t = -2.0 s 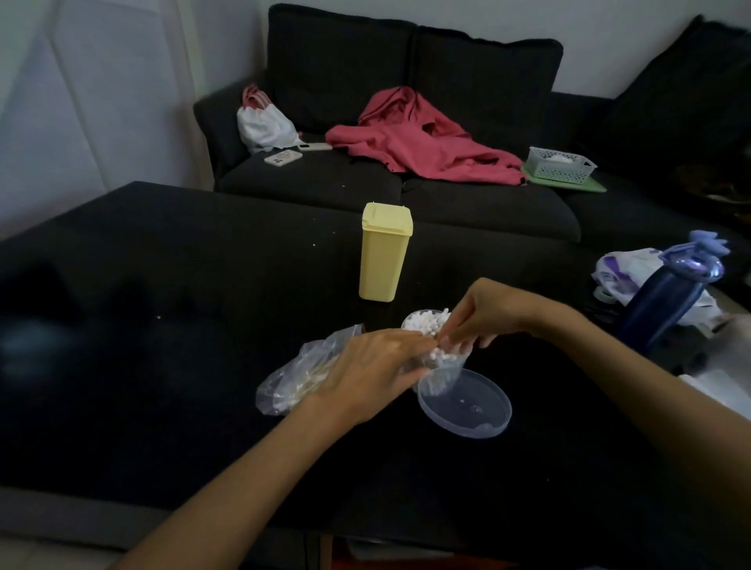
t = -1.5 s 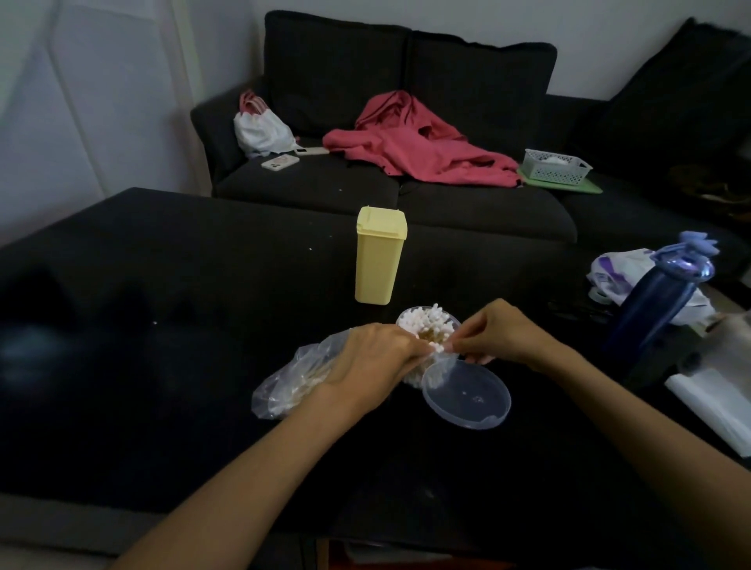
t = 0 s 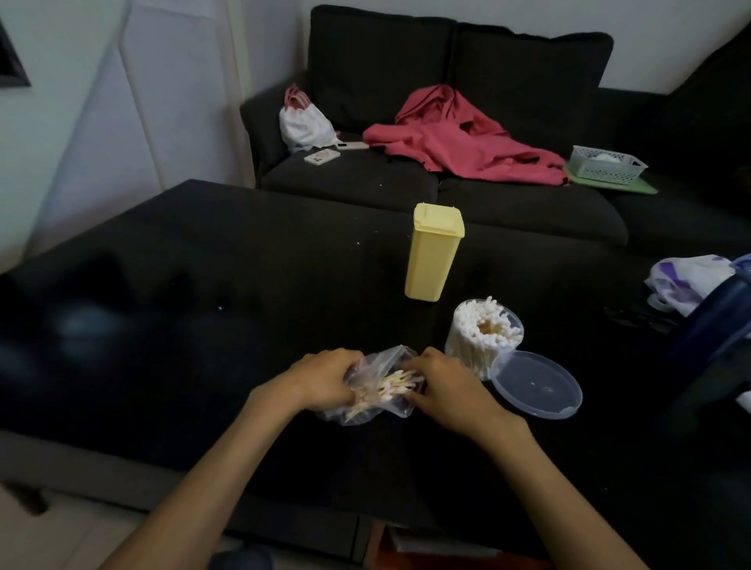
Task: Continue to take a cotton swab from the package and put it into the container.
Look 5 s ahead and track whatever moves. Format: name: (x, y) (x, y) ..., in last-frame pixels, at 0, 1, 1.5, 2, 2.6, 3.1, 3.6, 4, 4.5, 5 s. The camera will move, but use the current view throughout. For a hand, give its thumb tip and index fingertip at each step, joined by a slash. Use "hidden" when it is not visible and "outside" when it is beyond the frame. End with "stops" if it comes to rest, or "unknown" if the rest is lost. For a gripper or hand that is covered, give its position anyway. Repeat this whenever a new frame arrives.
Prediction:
clear plastic zip bag: (378, 385) (390, 384) (392, 383) (393, 360) (392, 361) (386, 365) (477, 356) stops
bunch of cotton swabs: hidden (413, 367) (417, 366) (428, 340) (436, 324) (458, 314) (507, 271) (512, 298) (522, 295) (530, 286)
left hand: (357, 395)/(364, 381) (391, 391)/(388, 387) (391, 386)/(388, 378) (387, 378)/(385, 358) (381, 376)/(381, 350) (376, 371)/(355, 338) (479, 226)/(481, 295) (512, 275)/(504, 303) (521, 272)/(519, 299) (508, 262)/(521, 289)
right hand: (403, 387)/(395, 368) (403, 377)/(397, 367) (407, 373)/(405, 365) (418, 340)/(417, 333) (440, 319)/(441, 311) (468, 310)/(467, 302) (520, 266)/(518, 258) (516, 294)/(514, 287) (551, 270)/(522, 273) (520, 285)/(517, 280)

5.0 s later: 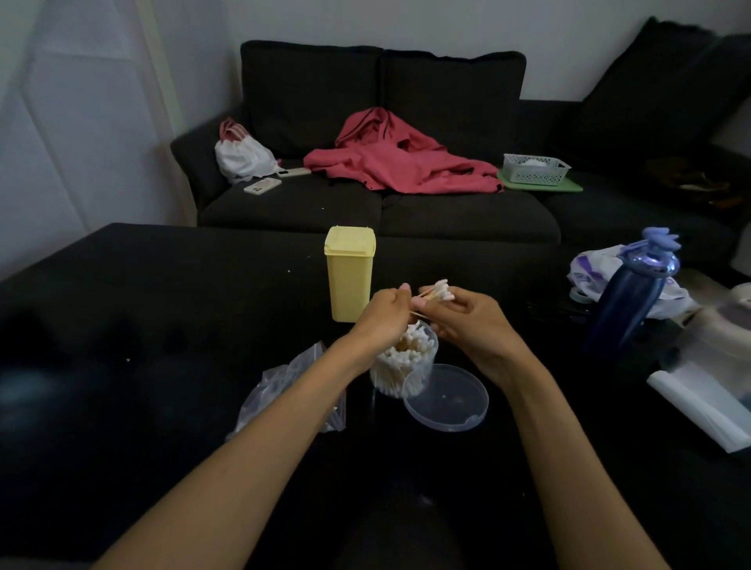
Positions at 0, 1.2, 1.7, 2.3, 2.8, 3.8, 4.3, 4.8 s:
round clear swab container with hinged lid: (405, 361) (413, 358) (399, 374) (396, 375) stops
bunch of cotton swabs: (427, 300) (459, 305) (417, 343) (415, 353) (400, 368) hidden hidden hidden
left hand: (407, 278)/(423, 303) (427, 359)/(422, 350) (378, 386)/(392, 369) (377, 386)/(388, 370) (377, 385)/(388, 371) (387, 384)/(398, 353) (386, 396)/(407, 361) (376, 382)/(392, 365)
right hand: (413, 301)/(412, 296) (457, 296)/(457, 300) (410, 331)/(414, 336) (407, 353)/(409, 354) (393, 379)/(398, 365) (403, 368)/(406, 379) (410, 375)/(408, 372) (414, 375)/(416, 372)

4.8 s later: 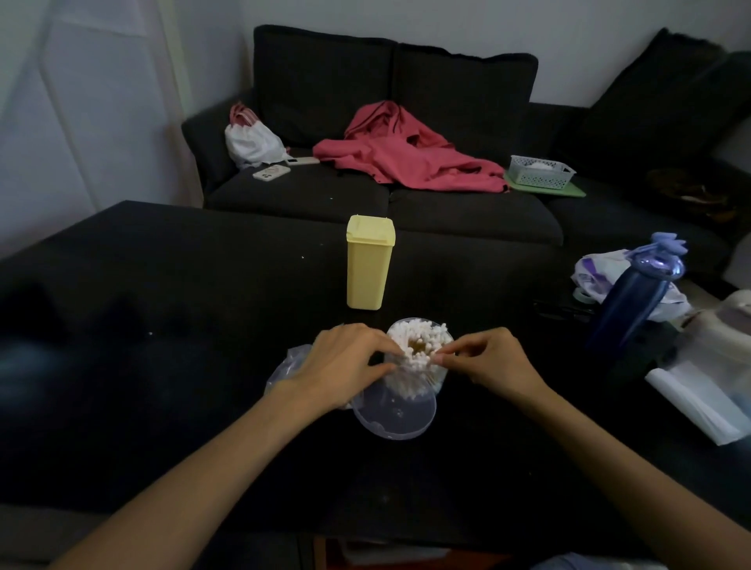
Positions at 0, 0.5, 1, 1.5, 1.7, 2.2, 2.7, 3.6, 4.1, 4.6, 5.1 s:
clear plastic zip bag: (291, 368) (291, 368) (317, 375) (311, 378) (312, 381) (321, 377) (322, 370) (318, 378) (314, 372) (291, 366) (291, 366)
round clear swab container with hinged lid: (417, 357) (417, 344) stops
bunch of cotton swabs: hidden hidden hidden hidden hidden (345, 385) (345, 364) (353, 363) (358, 352) (373, 332) (398, 315)
left hand: (397, 363)/(412, 348) (412, 327)/(413, 322) (322, 397)/(298, 354) (306, 401)/(311, 389) (307, 406)/(316, 389) (313, 395)/(331, 372) (316, 392)/(324, 371) (308, 398)/(313, 365) (296, 374)/(291, 346) (280, 320)/(280, 293) (373, 271)/(385, 321)
right hand: (433, 359)/(435, 356) (454, 294)/(453, 292) (353, 380)/(340, 377) (345, 386)/(343, 354) (339, 383)/(335, 355) (341, 391)/(340, 382) (342, 366)/(340, 360) (357, 357)/(353, 352) (364, 349)/(360, 342) (385, 327)/(383, 320) (405, 315)/(401, 310)

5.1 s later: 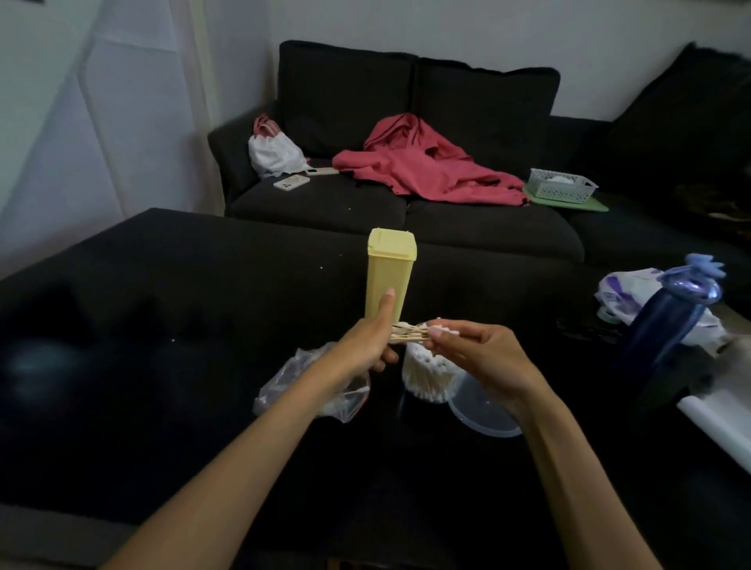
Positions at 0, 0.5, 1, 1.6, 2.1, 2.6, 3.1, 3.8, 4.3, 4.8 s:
round clear swab container with hinged lid: (432, 369) (432, 369) (432, 369) (432, 369) (432, 369) (432, 369) (445, 392) (441, 395) (443, 395) (437, 375)
bunch of cotton swabs: (420, 333) (457, 322) (470, 324) (459, 317) (450, 315) (474, 326) (468, 369) (441, 367) hidden hidden
left hand: (396, 287)/(406, 337) (449, 295)/(453, 316) (462, 296)/(472, 315) (454, 282)/(460, 307) (445, 281)/(443, 309) (421, 333)/(431, 329) (425, 369)/(432, 351) (424, 376)/(423, 350) (434, 388)/(436, 346) (436, 382)/(438, 347)
right hand: (428, 333)/(424, 327) (475, 313)/(470, 311) (500, 300)/(474, 292) (466, 310)/(456, 310) (458, 314)/(453, 313) (482, 327)/(481, 320) (473, 370)/(470, 361) (437, 379)/(436, 358) (443, 378)/(438, 376) (455, 379)/(437, 354)

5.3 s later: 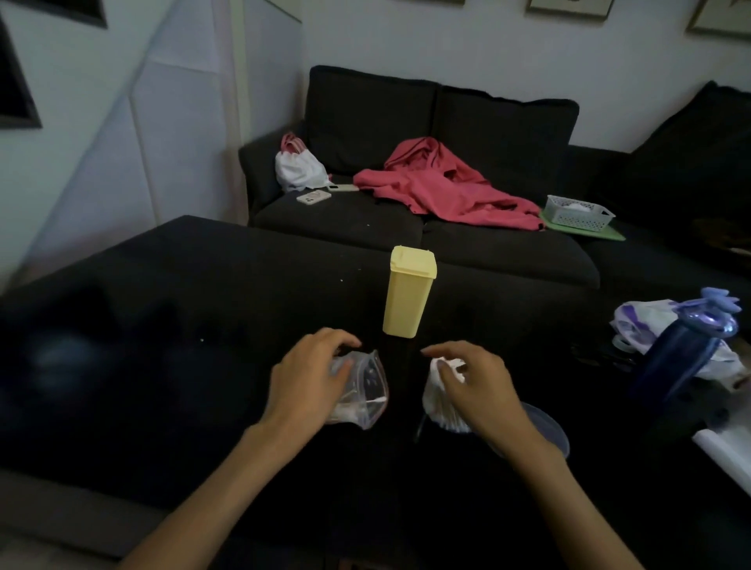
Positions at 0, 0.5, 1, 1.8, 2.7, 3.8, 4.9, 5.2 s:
clear plastic zip bag: (357, 388) (342, 392) (354, 409) (369, 406) (368, 405) (355, 387) (337, 382) (337, 382)
bunch of cotton swabs: hidden hidden hidden hidden (374, 410) (411, 380) (521, 352) (524, 352)
single cotton swab: hidden hidden hidden hidden hidden (381, 392) (459, 339) hidden
left hand: (357, 357)/(364, 334) (327, 411)/(327, 383) (338, 421)/(339, 408) (345, 426)/(350, 416) (348, 419)/(354, 416) (328, 390)/(330, 370) (457, 321)/(453, 321) (483, 364)/(476, 357)
right hand: (438, 357)/(420, 346) (377, 400)/(369, 402) (374, 415)/(370, 418) (392, 438)/(383, 420) (374, 423)/(374, 413) (420, 377)/(417, 368) (529, 359)/(530, 348) (535, 359)/(536, 347)

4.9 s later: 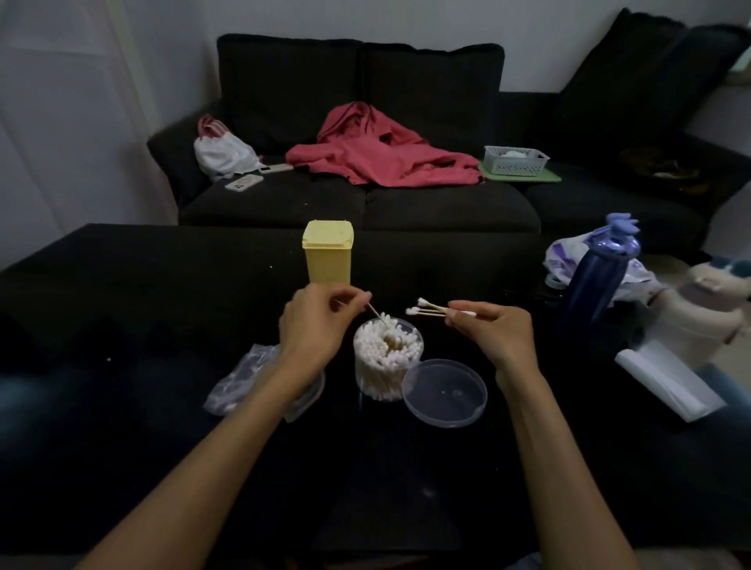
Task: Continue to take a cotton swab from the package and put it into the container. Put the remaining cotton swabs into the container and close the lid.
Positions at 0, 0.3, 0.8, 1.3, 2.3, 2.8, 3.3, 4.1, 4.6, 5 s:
clear plastic zip bag: (250, 378) (250, 378) (250, 378) (250, 378) (250, 378) (250, 378) (274, 390) (283, 395) (289, 396) (278, 365)
bunch of cotton swabs: (439, 310) (442, 310) (420, 323) (394, 338) hidden hidden hidden hidden hidden hidden
bunch of cotton swabs: hidden (243, 406) (243, 406) (243, 406) (243, 406) (243, 406) (267, 406) (264, 423) (280, 418) (272, 384)
left hand: (367, 291)/(367, 291) (404, 329)/(399, 323) (367, 332)/(374, 325) (367, 342)/(370, 333) (379, 376)/(381, 318) (357, 362)/(375, 312) (266, 406)/(248, 389) (261, 407)/(260, 407) (281, 414)/(280, 411) (265, 385)/(276, 386)
right hand: (448, 316)/(448, 304) (453, 315)/(453, 303) (424, 322)/(422, 313) (396, 335)/(391, 329) (393, 358)/(387, 327) (403, 342)/(392, 322) (317, 375)/(308, 385) (306, 415)/(316, 407) (297, 418)/(310, 409) (298, 395)/(300, 369)

